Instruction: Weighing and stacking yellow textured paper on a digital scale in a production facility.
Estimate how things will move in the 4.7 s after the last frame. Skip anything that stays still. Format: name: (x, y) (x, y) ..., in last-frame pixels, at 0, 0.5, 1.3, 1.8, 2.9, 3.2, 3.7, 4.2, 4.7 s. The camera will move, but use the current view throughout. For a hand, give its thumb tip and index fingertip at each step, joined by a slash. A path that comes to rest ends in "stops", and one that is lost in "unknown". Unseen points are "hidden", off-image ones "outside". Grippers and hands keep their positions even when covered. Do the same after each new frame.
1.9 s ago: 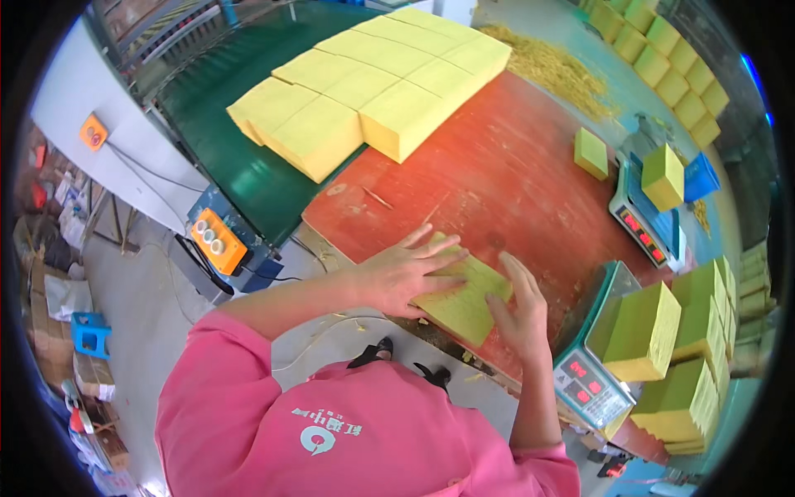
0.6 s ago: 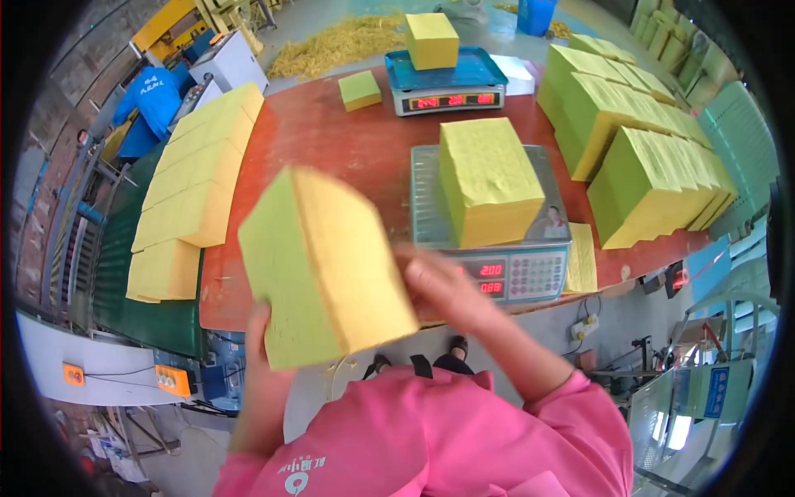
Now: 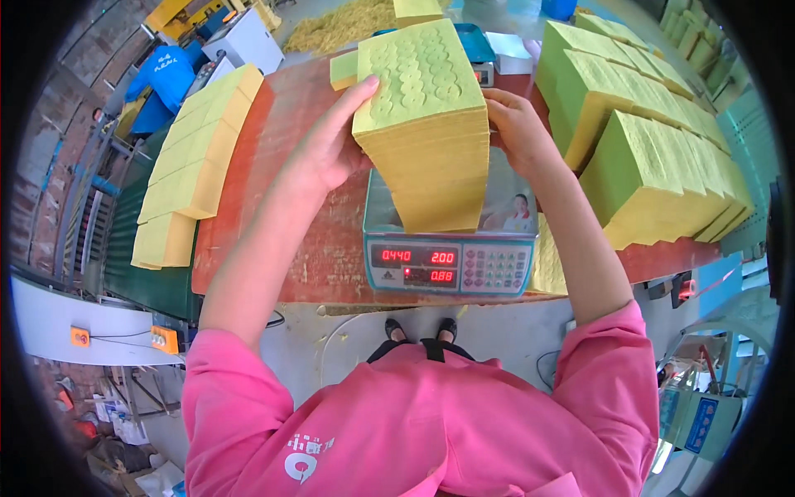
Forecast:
thick yellow paper stack: (422, 106) (429, 107) (418, 110) (427, 126) stops
thin yellow paper pile: (547, 261) (547, 261) (547, 261) (547, 261) (547, 261) (547, 261) (568, 237) (564, 239) (561, 264)
left hand: (374, 72)/(392, 81) (383, 76)/(396, 87) (370, 120)/(397, 119) (288, 258)/(271, 246) (365, 310)/(369, 297) (517, 320)/(527, 311) (550, 281)/(558, 268) (545, 292)/(561, 273) (542, 318)/(552, 300)
right hand: (477, 98)/(462, 96) (475, 106)/(460, 103) (479, 114)/(459, 115) (568, 256)/(555, 242) (454, 342)/(446, 334) (493, 346)/(483, 339) (570, 339)/(562, 332) (588, 270)/(592, 253) (580, 299)/(584, 283)

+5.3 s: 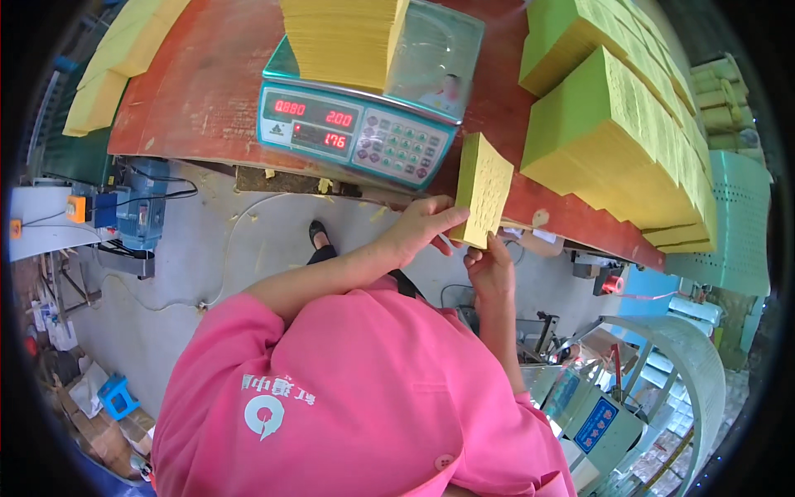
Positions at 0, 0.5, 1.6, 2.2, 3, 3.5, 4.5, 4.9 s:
thin bunch of yellow sheets: hidden hidden hidden (483, 31) outside outside (536, 87) (471, 171)
left hand: (463, 209)/(465, 218) (443, 211)/(440, 208) (469, 213)/(472, 209) (384, 38)/(392, 54) outside outside (480, 90)/(449, 115) (441, 197)/(436, 195)
right hand: (492, 233)/(483, 226) (498, 230)/(491, 224) (517, 237)/(497, 228) (546, 125)/(537, 116) outside outside (568, 154)/(564, 141) (495, 200)/(495, 191)

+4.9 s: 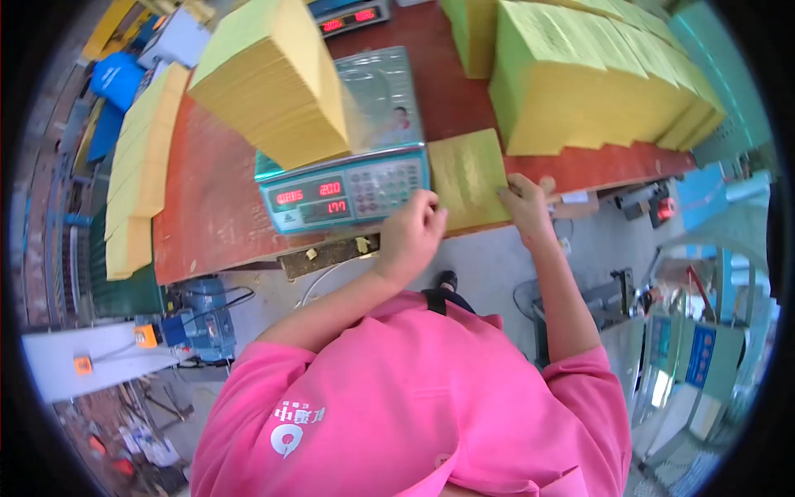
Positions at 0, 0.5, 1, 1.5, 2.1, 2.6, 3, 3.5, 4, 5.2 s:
few yellow paper sheets: hidden hidden (214, 47) (250, 36) (252, 33) (219, 102) (192, 204) (170, 233) (227, 3) hidden
left hand: (443, 212)/(440, 212) (450, 249)/(447, 245) (228, 170)/(227, 167) (268, 43)/(264, 38) (268, 41)/(269, 44) (229, 56)/(230, 58) (235, 241)/(232, 237) (213, 260)/(224, 250) (208, 17)/(211, 36) (192, 174)/(209, 188)
right hand: (501, 191)/(498, 183) (473, 165)/(469, 149) (234, 241)/(228, 229) (261, 244)/(257, 228) (260, 244)/(256, 227) (258, 234)/(252, 222) (262, 214)/(262, 217) (249, 243)/(249, 236) outside (437, 60)/(429, 56)

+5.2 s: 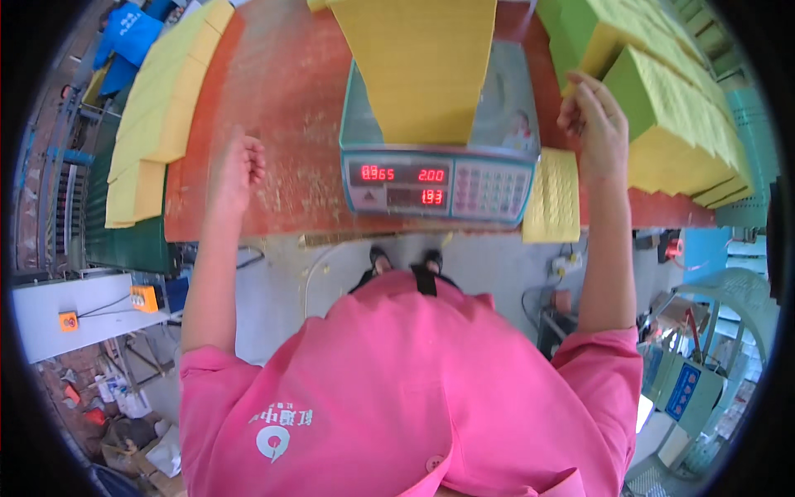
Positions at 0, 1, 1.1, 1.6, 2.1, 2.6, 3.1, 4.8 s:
thick yellow paper stack: (416, 43) (397, 19) (386, 23) (407, 41) (485, 67) hidden hidden (717, 47)
thick yellow paper stack: (425, 114) (409, 112) (402, 121) (425, 135) (502, 175) (718, 132) (721, 93) (696, 67)
left hand: (239, 125)/(258, 146) outside outside outside/(407, 8) outside unknown
right hand: (579, 86)/(565, 75) (464, 33)/(449, 32) (463, 46)/(454, 43) (451, 170)/(430, 168) (516, 192)/(500, 164) (733, 144)/(719, 120) (742, 110)/(732, 97) (723, 94)/(722, 91)

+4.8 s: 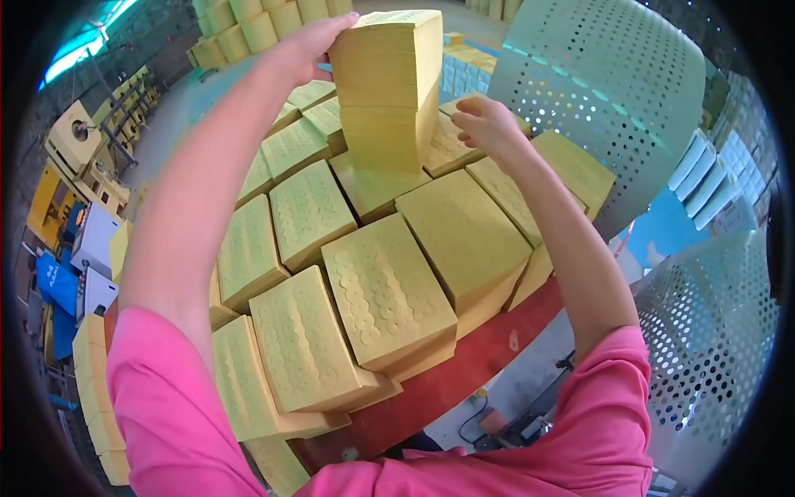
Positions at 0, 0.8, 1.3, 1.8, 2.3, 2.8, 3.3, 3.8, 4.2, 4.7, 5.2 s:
thick yellow paper stack: (388, 60) (411, 63) stops
thick yellow paper stack: (388, 137) (410, 125) stops
thin yellow paper pile: (280, 466) (280, 466) (280, 466) (310, 458) (312, 470) (232, 429) (215, 368) (238, 300) (186, 335) stops
teal digital scale with steel pan: (191, 472) (191, 472) (201, 443) (211, 430) (207, 431) (196, 454) (187, 451) (183, 444) stops
thick yellow paper stack: hidden hidden hidden hidden (109, 435) (109, 435) (109, 435) (109, 435) (107, 436) (125, 448) (156, 495)
left hand: (357, 13)/(359, 33) (264, 225)/(254, 178) (185, 496)/(188, 492) outside/(226, 496) (165, 432)/(175, 425) (166, 461)/(171, 454) (161, 460)/(166, 450) (156, 453)/(164, 440) (111, 437)/(103, 431) (133, 454)/(117, 436) outside/(144, 485)
right hand: (454, 116)/(460, 107) (348, 370)/(329, 306) (277, 485)/(258, 483) (329, 474)/(335, 463) (322, 480)/(324, 469) (237, 438)/(238, 424) (217, 371)/(219, 355) (252, 299)/(253, 280) (145, 355)/(144, 339) outside outside

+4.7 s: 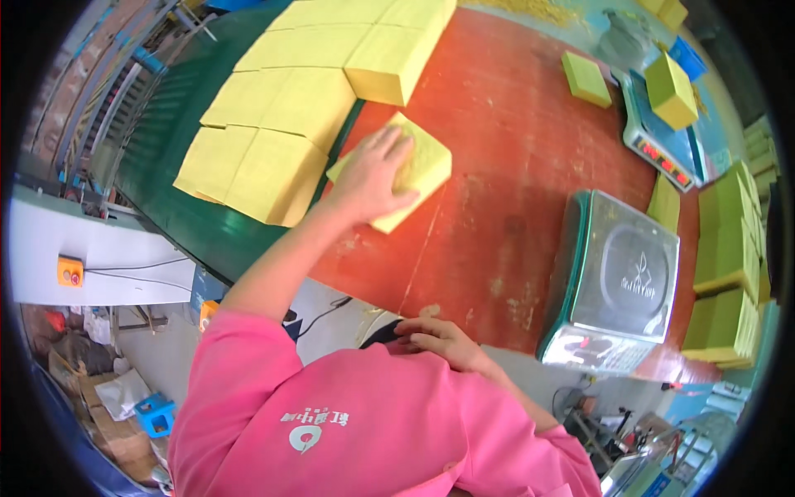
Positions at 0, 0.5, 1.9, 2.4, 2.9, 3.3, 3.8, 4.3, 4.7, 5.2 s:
thick yellow paper stack: (397, 171) (449, 319) (654, 280) stops
thick yellow paper stack: (388, 62) (388, 62) (388, 62) (477, 217) (464, 315) (453, 354) (657, 280) (674, 217) (663, 213) (647, 234)
left hand: (413, 194)/(408, 141) (437, 334)/(418, 280) (407, 65)/(374, 39) (437, 231)/(478, 201) (419, 343)/(438, 323) (433, 381)/(434, 350) (662, 368)/(668, 311) (716, 235)/(693, 216) (695, 225)/(668, 211) (478, 272)/(481, 261)
right hand: (418, 336)/(404, 325) (454, 376)/(440, 342) (518, 257)/(507, 226) (485, 181)/(493, 142) (477, 311)/(495, 265) (489, 363)/(501, 318) (696, 344)/(681, 303) (701, 266)/(689, 254) (694, 277)/(683, 261) (642, 361)/(639, 352)

